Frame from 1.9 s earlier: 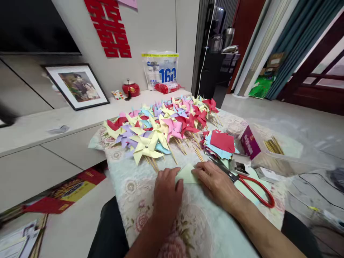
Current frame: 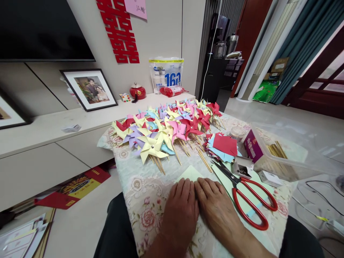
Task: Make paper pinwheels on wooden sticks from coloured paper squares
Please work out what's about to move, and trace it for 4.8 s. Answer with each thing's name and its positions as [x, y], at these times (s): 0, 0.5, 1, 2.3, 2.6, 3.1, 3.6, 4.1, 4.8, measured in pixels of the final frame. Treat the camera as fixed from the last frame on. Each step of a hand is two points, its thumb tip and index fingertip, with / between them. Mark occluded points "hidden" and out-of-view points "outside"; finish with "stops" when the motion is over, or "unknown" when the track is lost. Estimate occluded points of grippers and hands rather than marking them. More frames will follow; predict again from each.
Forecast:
light green paper square: [190, 176] [190, 176] [190, 175] [192, 176] [192, 176] [193, 176] [204, 178] [201, 188] [194, 191]
left hand: [193, 197]/[195, 185] [195, 202]/[197, 186] [194, 201]/[195, 184] [190, 200]/[188, 185] [190, 199]/[198, 187] [193, 196]/[198, 188] [190, 198]/[199, 184] [184, 207]/[202, 204] [186, 204]/[192, 188]
right hand: [202, 195]/[194, 182] [205, 195]/[195, 184] [204, 195]/[195, 184] [211, 190]/[204, 187] [212, 184]/[204, 179] [214, 181]/[208, 176] [219, 180]/[214, 165] [212, 192]/[203, 193] [202, 200]/[198, 202]

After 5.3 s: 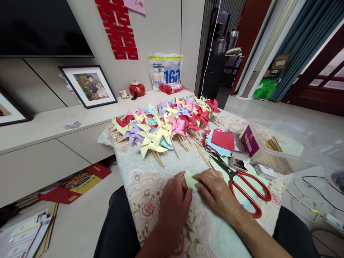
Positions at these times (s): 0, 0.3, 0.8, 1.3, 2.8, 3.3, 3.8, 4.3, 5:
light green paper square: [191, 181] [193, 180] [192, 180] [192, 181] [193, 180] [192, 180] [193, 180] [197, 201] [185, 195]
left hand: [185, 189]/[185, 174] [185, 188]/[184, 173] [185, 191]/[192, 189] [186, 191]/[193, 190] [184, 204]/[193, 192] [184, 200]/[190, 183] [180, 192]/[185, 177] [198, 200]/[195, 190] [180, 190]/[177, 195]
right hand: [198, 182]/[192, 180] [199, 181]/[195, 180] [199, 181]/[195, 178] [198, 181]/[195, 177] [202, 197]/[194, 196] [204, 194]/[197, 190] [205, 191]/[202, 197] [206, 204]/[205, 213] [251, 186]/[248, 187]

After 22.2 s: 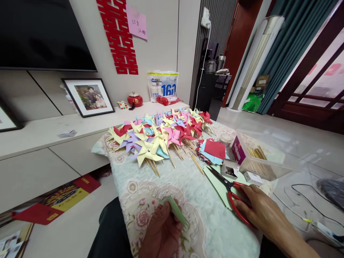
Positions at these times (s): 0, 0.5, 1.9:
light green paper square: [176, 210] [187, 193] [187, 193]
left hand: [173, 203]/[170, 202] [185, 190]/[182, 193] [188, 195]/[186, 182]
right hand: [236, 197]/[235, 188] [198, 188]/[196, 190] [191, 189]/[188, 183]

